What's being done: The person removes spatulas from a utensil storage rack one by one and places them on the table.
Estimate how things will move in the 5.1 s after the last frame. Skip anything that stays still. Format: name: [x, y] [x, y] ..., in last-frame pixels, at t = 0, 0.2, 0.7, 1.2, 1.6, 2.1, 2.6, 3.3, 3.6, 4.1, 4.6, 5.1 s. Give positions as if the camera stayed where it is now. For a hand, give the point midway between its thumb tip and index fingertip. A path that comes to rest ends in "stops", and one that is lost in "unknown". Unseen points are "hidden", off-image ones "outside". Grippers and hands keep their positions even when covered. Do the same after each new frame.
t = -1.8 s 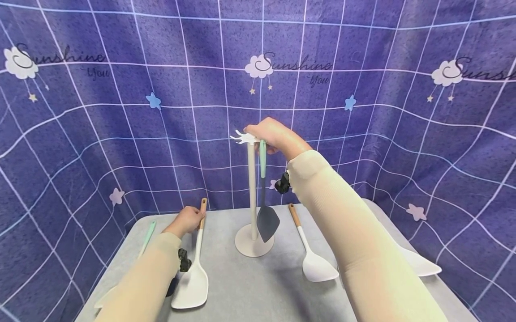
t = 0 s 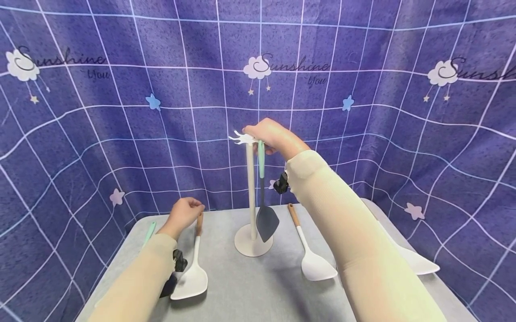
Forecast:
left hand: [198, 206] [207, 193] [224, 166] [235, 145] [240, 147] [243, 147] [239, 144] [235, 142] [237, 144] [239, 146] [238, 147] [254, 160]

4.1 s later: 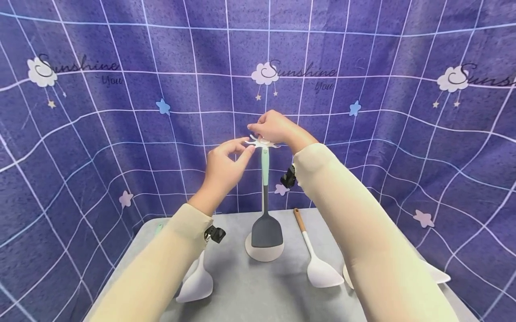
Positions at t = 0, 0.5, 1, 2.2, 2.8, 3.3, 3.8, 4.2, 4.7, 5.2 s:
dark gray spatula with mint handle: [266, 203] [266, 203] [268, 201] [267, 204] [266, 206] [265, 205] [246, 220] [241, 226] [236, 236] [233, 244]
left hand: [246, 150] [245, 152] [260, 164] [264, 170] [263, 172] [259, 174] [240, 184] [234, 187] [227, 194] [226, 206]

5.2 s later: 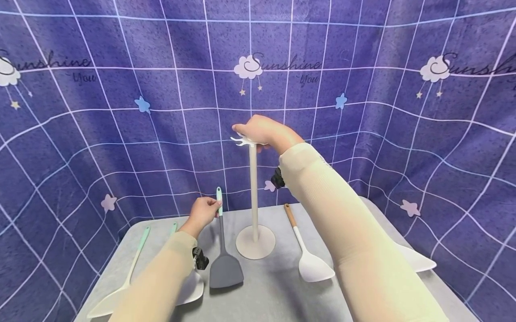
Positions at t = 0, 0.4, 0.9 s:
dark gray spatula with mint handle: [223, 244] [220, 253] [221, 256]
left hand: [215, 205] [215, 216] [215, 223]

